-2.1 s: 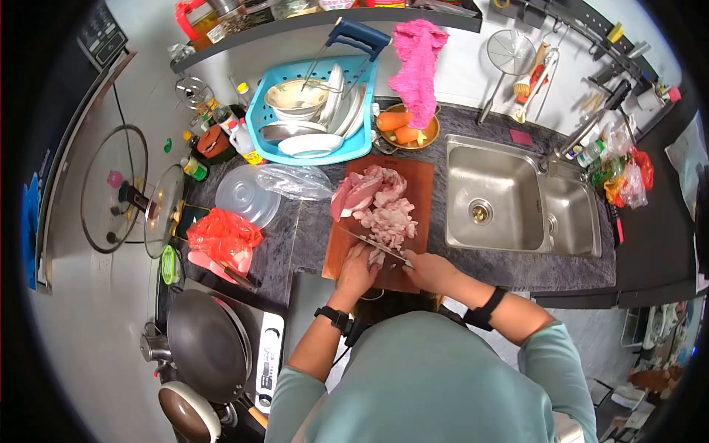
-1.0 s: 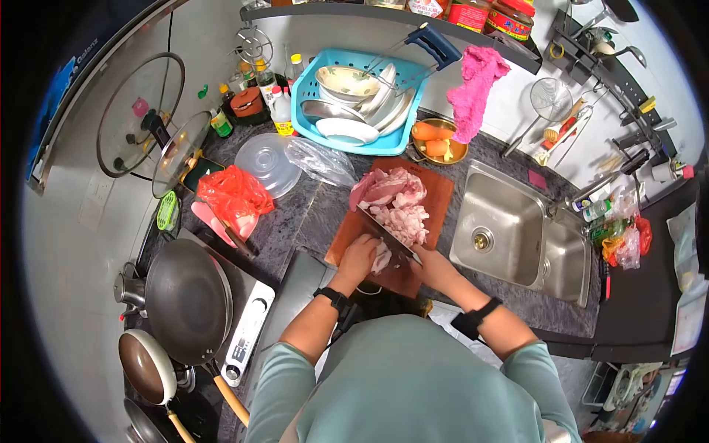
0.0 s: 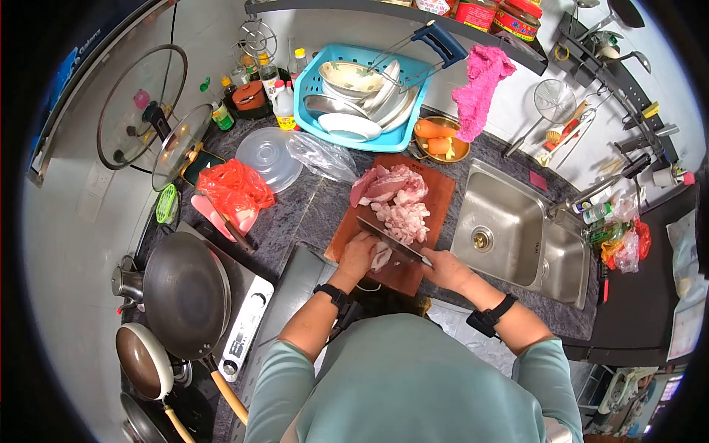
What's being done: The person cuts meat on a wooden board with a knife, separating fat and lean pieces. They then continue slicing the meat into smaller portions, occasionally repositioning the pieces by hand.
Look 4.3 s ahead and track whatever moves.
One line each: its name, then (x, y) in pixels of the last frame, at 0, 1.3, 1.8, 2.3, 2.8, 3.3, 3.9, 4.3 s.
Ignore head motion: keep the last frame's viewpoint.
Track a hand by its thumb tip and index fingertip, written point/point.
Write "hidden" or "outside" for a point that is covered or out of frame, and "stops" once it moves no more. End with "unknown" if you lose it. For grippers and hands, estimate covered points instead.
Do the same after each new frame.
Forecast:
steel cleaver: (394, 241) (390, 231) (366, 226) (389, 233) (368, 222) (395, 234) (377, 225) (384, 235)
right hand: (421, 266)/(420, 254) (418, 256)/(416, 247) (394, 246)/(390, 237) (422, 248)/(416, 241) (394, 241)/(390, 233) (421, 260)/(420, 249) (402, 249)/(402, 241) (415, 257)/(413, 246)

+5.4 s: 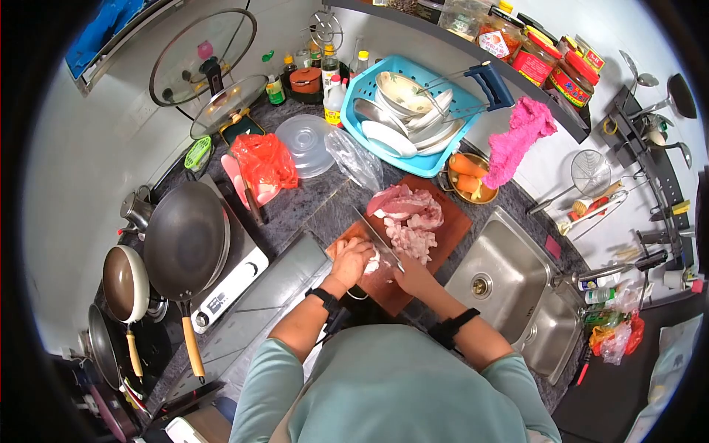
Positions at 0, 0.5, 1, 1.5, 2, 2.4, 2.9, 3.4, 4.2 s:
steel cleaver: (379, 240) (369, 237) (390, 253) (390, 251) (368, 233) (389, 253) (383, 243) (367, 232) (381, 250)
right hand: (393, 267)/(397, 256) (390, 266)/(392, 257) (410, 284)/(413, 278) (406, 278)/(410, 271) (382, 263)/(387, 255) (408, 283)/(413, 276) (396, 268)/(400, 260) (385, 264)/(391, 258) (399, 279)/(402, 269)

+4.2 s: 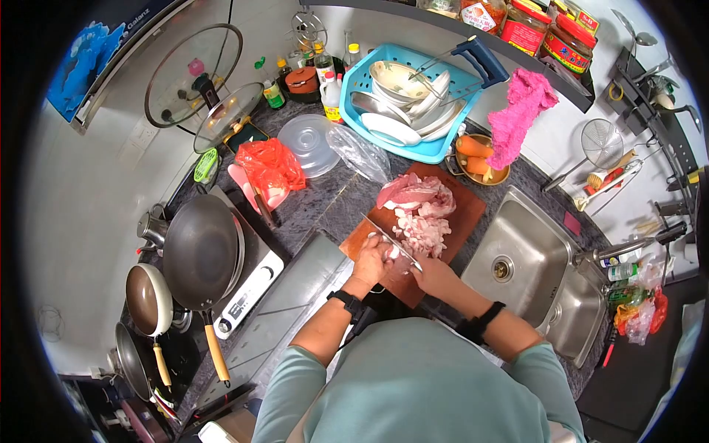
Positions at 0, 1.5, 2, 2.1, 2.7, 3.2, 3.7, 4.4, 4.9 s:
steel cleaver: (393, 243) (394, 244) (400, 242) (405, 244) (401, 235) (384, 229) (400, 249) (403, 255) (399, 235)
left hand: (388, 261)/(391, 247) (387, 260)/(392, 246) (386, 260)/(386, 248) (386, 260)/(388, 248) (385, 262)/(390, 248) (393, 260)/(393, 245) (394, 263)/(392, 249) (391, 263)/(388, 247) (376, 245)/(377, 236)
right hand: (413, 270)/(416, 260) (416, 270)/(420, 262) (421, 268)/(425, 259) (426, 272)/(430, 263) (415, 264)/(420, 255) (401, 257)/(405, 250) (422, 280)/(425, 268) (429, 286)/(433, 275) (416, 261)/(421, 252)

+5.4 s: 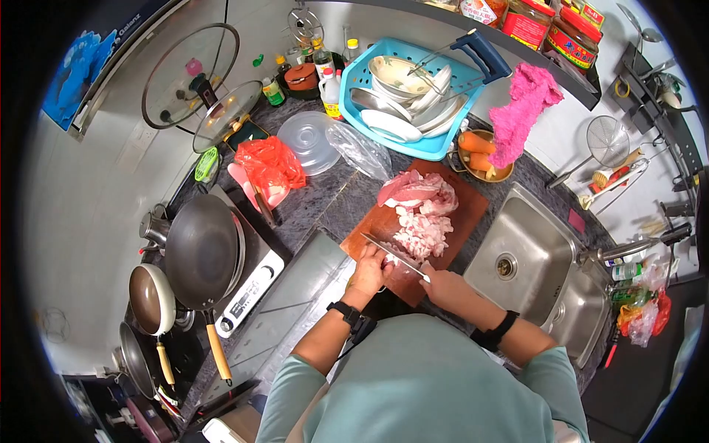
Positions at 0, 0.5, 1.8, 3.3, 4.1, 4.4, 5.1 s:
steel cleaver: (395, 255) (399, 233) (402, 251) (408, 249) (400, 247) (397, 251) (394, 249)
right hand: (422, 283)/(427, 274) (412, 257)/(415, 243) (423, 279)/(431, 270) (430, 276)/(432, 268) (424, 273)/(425, 268) (422, 279)/(424, 273) (414, 274)/(415, 269)

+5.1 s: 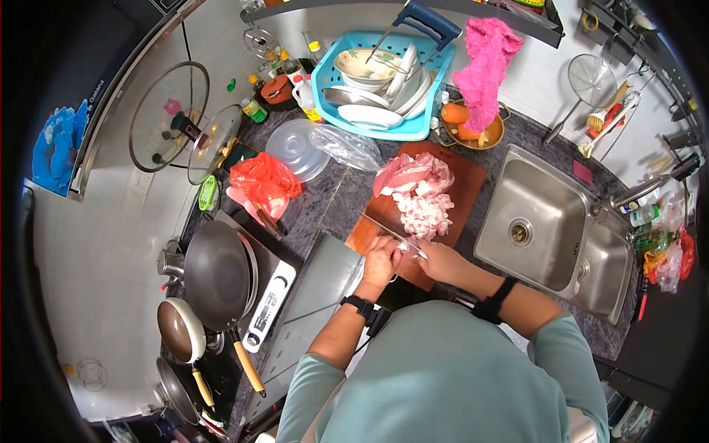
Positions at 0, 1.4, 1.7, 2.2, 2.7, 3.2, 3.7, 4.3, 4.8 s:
steel cleaver: (395, 236) (395, 242) (365, 227) (396, 238) (365, 222) (391, 242) (392, 238) (372, 225) (361, 230)
left hand: (397, 250)/(399, 243) (390, 254)/(391, 247) (390, 254)/(389, 247) (387, 251)/(387, 241) (389, 252)/(389, 245) (387, 251)/(387, 245) (384, 254)/(384, 247) stops
right hand: (420, 257)/(421, 252) (421, 263)/(422, 253) (397, 251)/(399, 243) (424, 262)/(424, 252) (394, 246)/(393, 233) (421, 260)/(418, 250) (419, 258)/(421, 250) (403, 246)/(402, 239) (395, 250)/(396, 244)

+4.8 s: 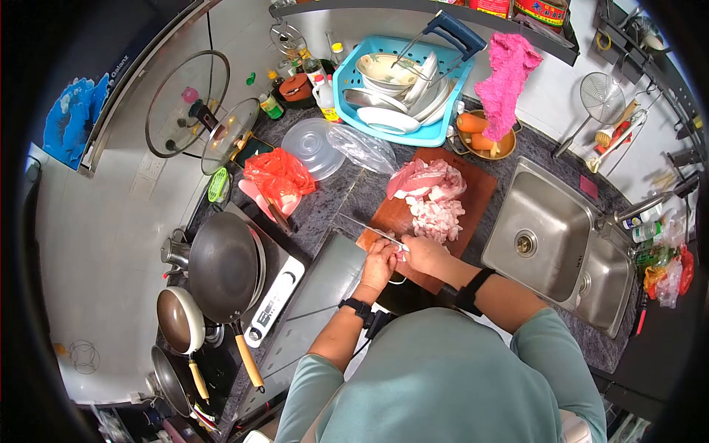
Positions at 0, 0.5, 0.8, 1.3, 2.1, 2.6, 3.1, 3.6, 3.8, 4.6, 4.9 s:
steel cleaver: (373, 230) (409, 219) (411, 237) (381, 213) (384, 208) (407, 224) (401, 213) (378, 213) (399, 215) stops
small piece of fatty pork: (400, 253) (403, 239) (405, 244) (401, 240) (398, 233) (409, 237) (407, 233) (400, 232) (400, 237) (397, 240) (407, 235)
left hand: (393, 255)/(396, 247) (407, 244)/(401, 238) (405, 248)/(404, 242) (404, 249)/(405, 241) (398, 249)/(400, 241) (407, 240)/(408, 234) (402, 248)/(406, 241) (404, 246)/(407, 239) (400, 250)/(407, 241) (393, 250)/(390, 243) (406, 239)/(400, 230)
right hand: (406, 252)/(407, 246) (430, 248)/(434, 240) (434, 263)/(439, 255) (407, 238)/(411, 231) (407, 233)/(410, 226) (426, 247)/(429, 243) (420, 237)/(422, 231) (406, 233)/(409, 228) (421, 240)/(423, 234) (426, 232)/(427, 226) (429, 241)/(431, 235)

